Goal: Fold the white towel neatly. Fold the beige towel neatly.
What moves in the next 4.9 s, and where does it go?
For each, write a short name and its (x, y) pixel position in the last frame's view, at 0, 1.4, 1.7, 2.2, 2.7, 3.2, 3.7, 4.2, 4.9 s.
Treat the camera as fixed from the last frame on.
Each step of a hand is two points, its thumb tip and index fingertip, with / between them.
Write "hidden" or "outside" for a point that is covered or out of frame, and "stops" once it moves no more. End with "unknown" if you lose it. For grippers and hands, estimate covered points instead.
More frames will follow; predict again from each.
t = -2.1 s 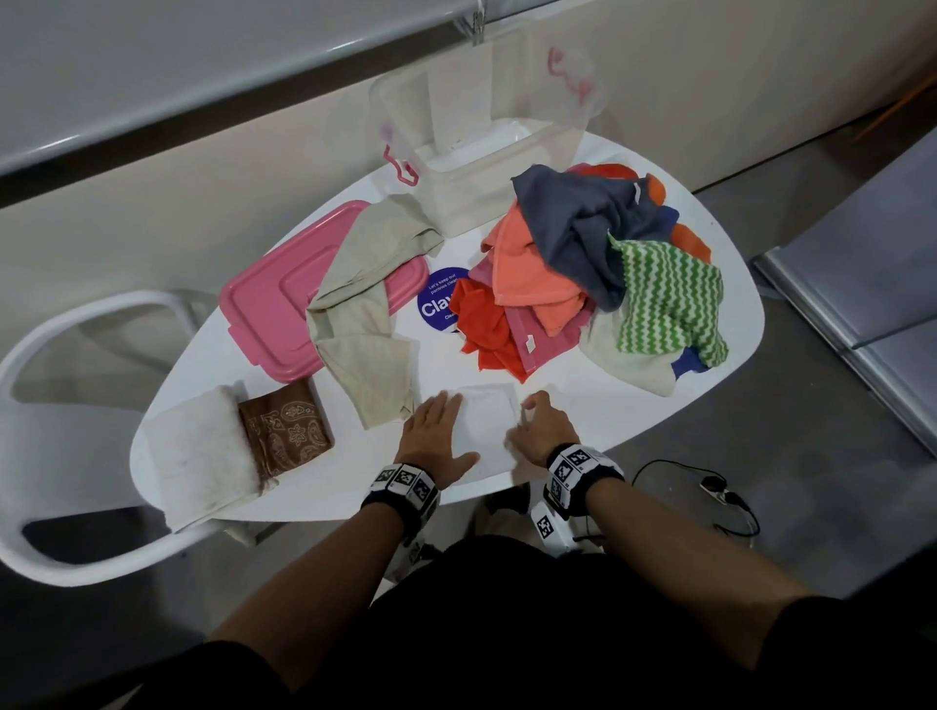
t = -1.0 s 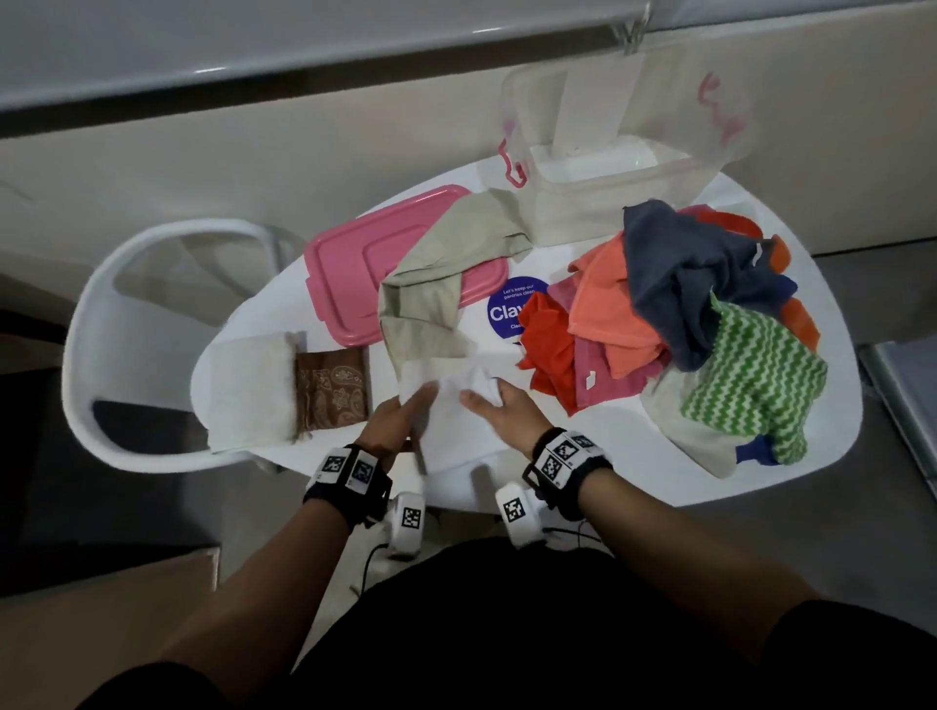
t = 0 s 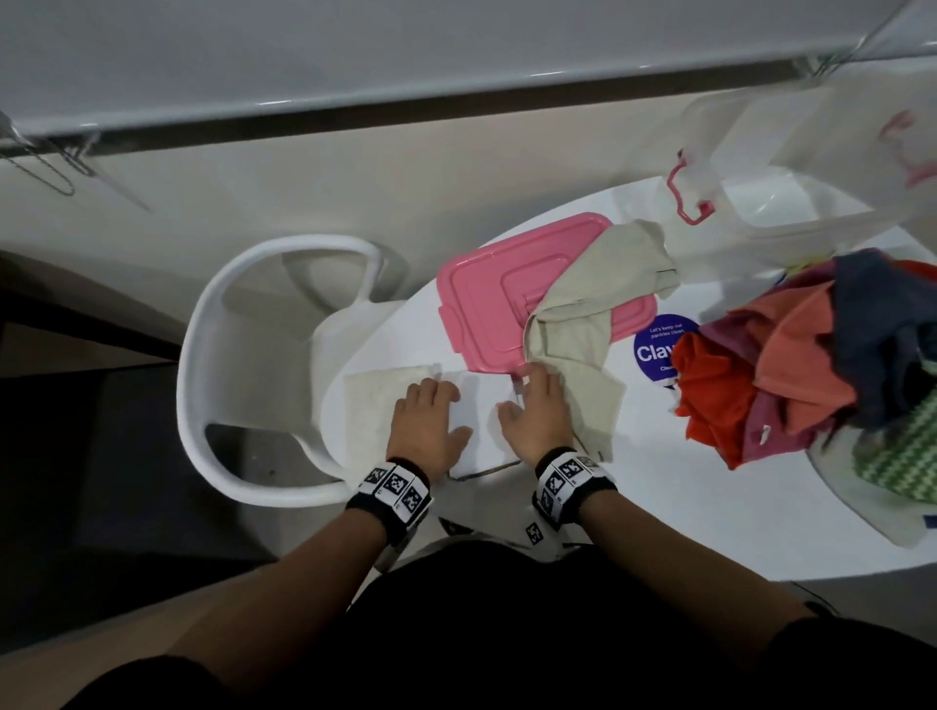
white towel: (480, 422) (578, 491) stops
beige towel: (583, 315) (726, 411) (823, 338) (805, 348) (767, 376) (755, 450) (695, 493) (678, 474) (679, 510)
left hand: (466, 433)/(453, 400) (777, 383)/(750, 356) (758, 324)/(745, 322) (690, 321)/(694, 312) (707, 352)/(691, 342) (578, 452)/(556, 459) (571, 382)/(567, 369) (549, 376)/(550, 370) (513, 507)/(526, 508)
right hand: (509, 407)/(518, 375) (880, 345)/(873, 339) outside outside outside outside outside outside (924, 625)/(902, 600)

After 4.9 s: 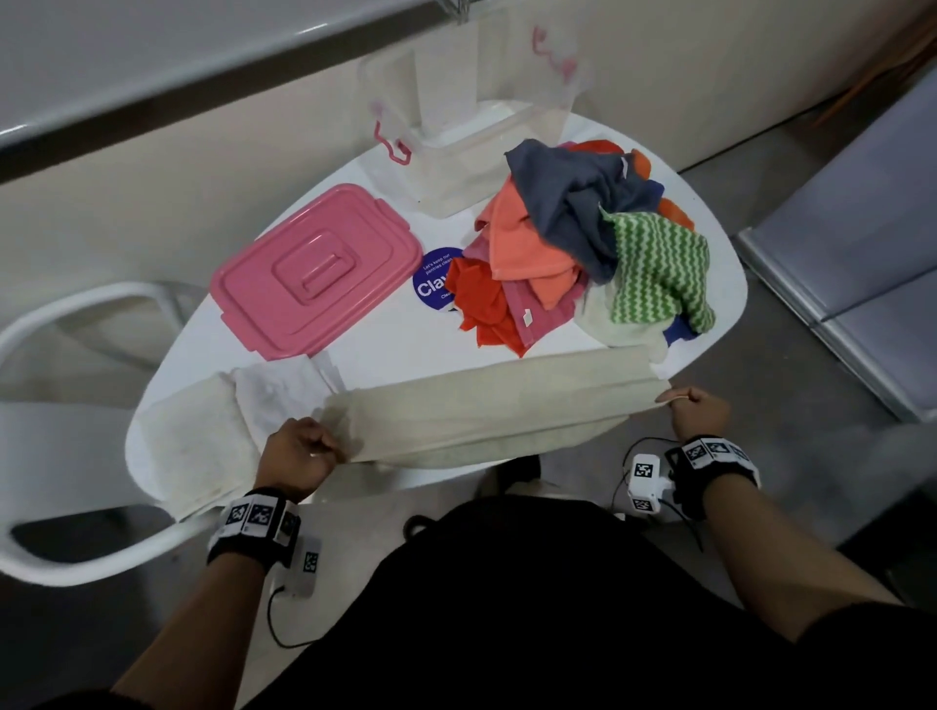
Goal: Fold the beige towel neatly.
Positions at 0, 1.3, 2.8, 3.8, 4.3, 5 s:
beige towel: (495, 408) (506, 411) (513, 414) (478, 333) (484, 408) (472, 412)
left hand: (329, 463)/(337, 458) (372, 434)/(354, 430) (416, 410)/(408, 389) (335, 388)/(330, 384) (369, 481)/(352, 477) (341, 441)/(333, 447)
right hand: (678, 412)/(656, 401) (641, 363)/(649, 374) (598, 383)/(593, 350) (615, 308)/(623, 304) (609, 421)/(597, 399) (583, 408)/(581, 374)

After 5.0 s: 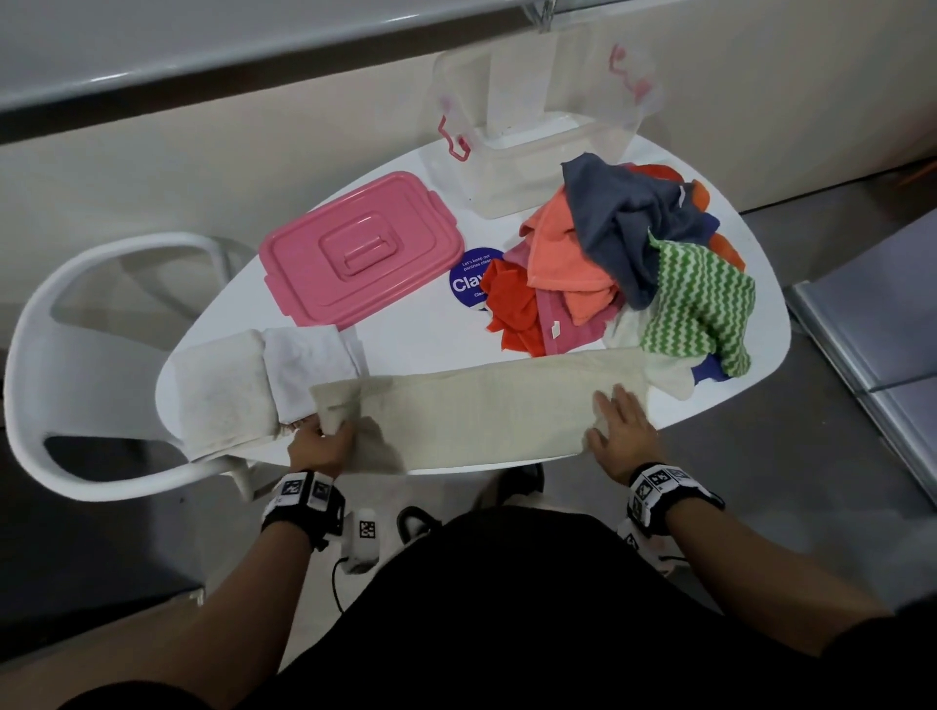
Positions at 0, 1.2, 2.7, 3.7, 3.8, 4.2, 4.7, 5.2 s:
beige towel: (483, 413) (520, 404) (506, 402) (562, 397) (562, 402) (563, 398) (576, 381) (573, 377)
left hand: (352, 415)/(344, 420) (474, 479)/(455, 413) (425, 404)/(401, 410) (521, 398)/(501, 391) (514, 404)/(506, 387) (474, 438)/(514, 417) (570, 384)/(556, 364) (547, 354)/(530, 368)
right hand: (595, 430)/(599, 395) (522, 377)/(520, 350) (491, 510)/(470, 460) (569, 420)/(569, 447) (570, 435)/(579, 457) (555, 491)/(545, 443) (600, 410)/(601, 418) (613, 369)/(613, 382)

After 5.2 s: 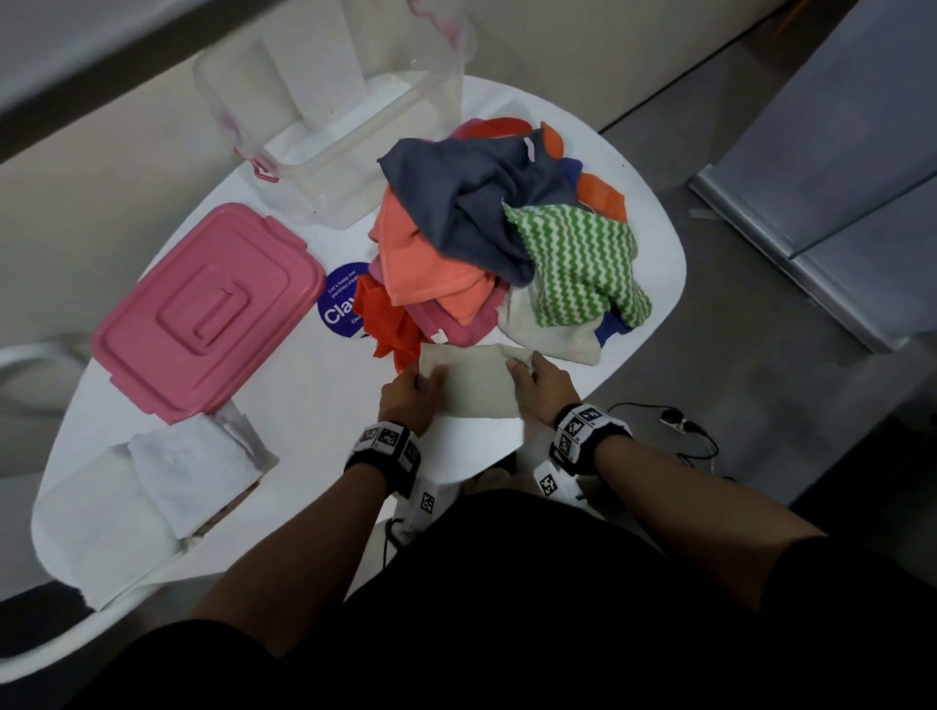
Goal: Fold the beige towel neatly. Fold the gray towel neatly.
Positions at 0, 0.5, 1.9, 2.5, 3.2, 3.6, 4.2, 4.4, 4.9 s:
beige towel: (476, 381) (476, 387) (362, 423) (126, 497) (84, 514) (94, 522) stops
left hand: (440, 368)/(430, 386) (442, 369)/(420, 360) (343, 411)/(332, 411) (97, 507)/(85, 500) (84, 529)/(68, 501) (110, 505)/(87, 474) (75, 483)/(50, 450) (124, 427)/(117, 399) (401, 301)/(397, 272)
right hand: (512, 361)/(521, 368) (513, 373)/(518, 347) (367, 409)/(373, 417) (127, 501)/(133, 474) (112, 530)/(92, 514) (182, 491)/(158, 455) (186, 465)/(167, 425) (253, 412)/(236, 374) (455, 238)/(475, 182)

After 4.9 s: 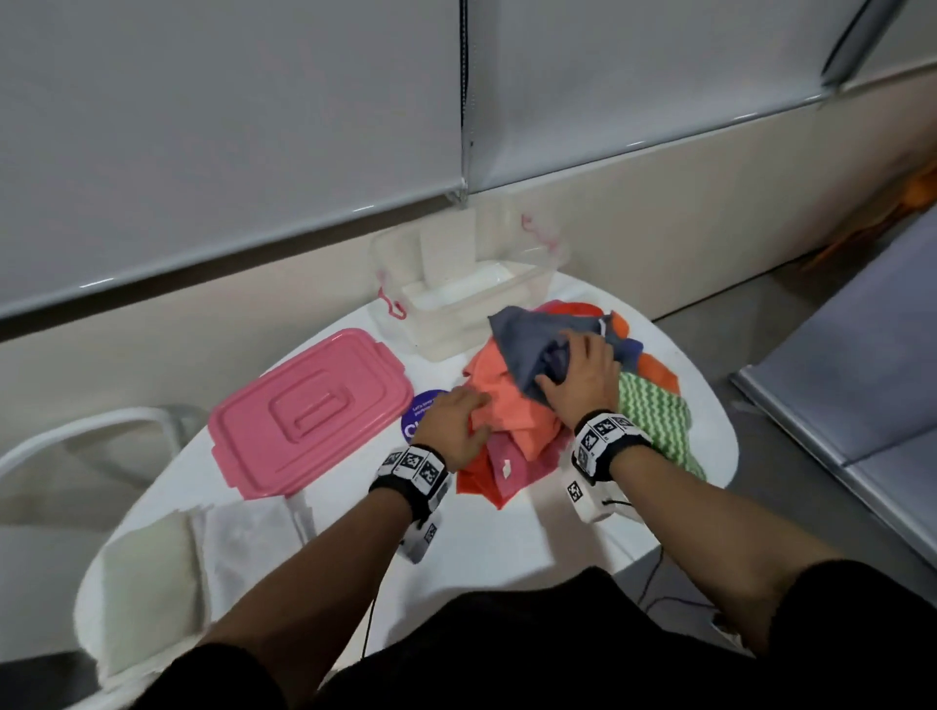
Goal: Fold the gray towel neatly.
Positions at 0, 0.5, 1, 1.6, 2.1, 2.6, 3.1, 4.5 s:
gray towel: (549, 345) (558, 354) (548, 339) (438, 377) (394, 422) (418, 558) (422, 561) (440, 558)
left hand: (489, 425)/(487, 401) (556, 384)/(523, 377) (512, 297)/(513, 301) (450, 349)/(460, 344) (289, 422)/(279, 422) (356, 651)/(362, 645) (365, 631)/(353, 622) (345, 534)/(324, 538)
right hand: (540, 383)/(564, 344) (573, 405)/(565, 346) (603, 371)/(601, 358) (464, 368)/(450, 295) (467, 351)/(474, 332) (520, 585)/(521, 578) (507, 559)/(514, 556) (513, 496)/(530, 484)

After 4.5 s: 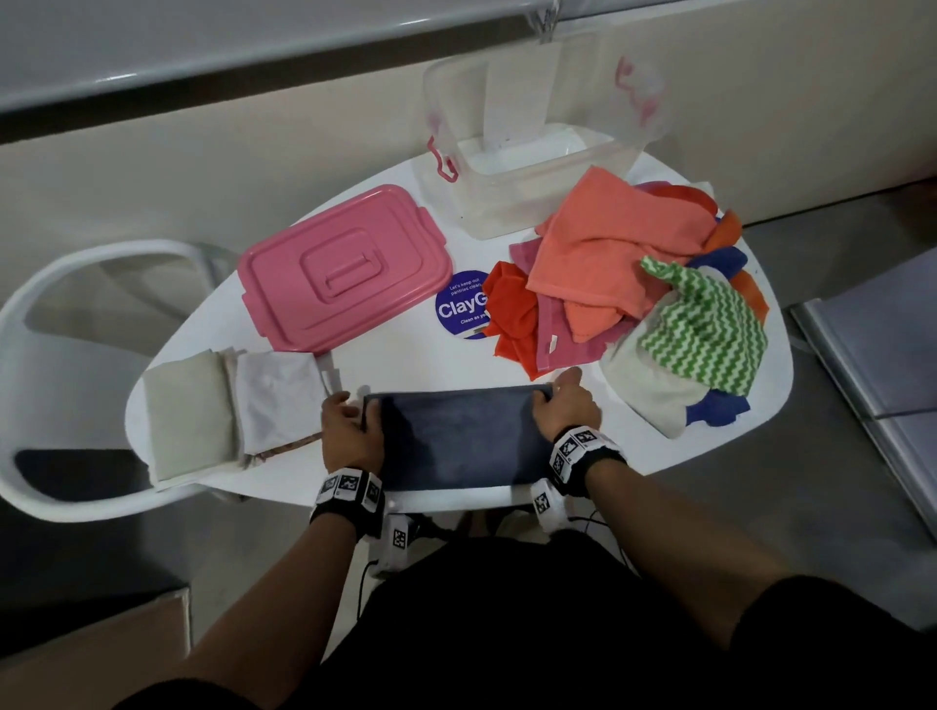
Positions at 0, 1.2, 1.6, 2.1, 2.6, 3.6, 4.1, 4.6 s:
gray towel: (458, 436) (452, 442) (492, 444) (483, 441) (488, 433) (509, 406) (523, 410) (523, 409)
left hand: (371, 401)/(351, 400) (390, 448)/(376, 438) (467, 455)/(456, 440) (436, 421)/(430, 381) (444, 444)/(423, 446) (477, 409)/(472, 374) (490, 394)/(482, 394) (489, 393)/(463, 398)
right hand: (541, 393)/(560, 385) (505, 477)/(511, 393) (491, 416)/(488, 430) (472, 443)/(480, 430) (504, 451)/(500, 422) (524, 440)/(524, 437) (544, 430)/(558, 400) (561, 416)/(577, 393)

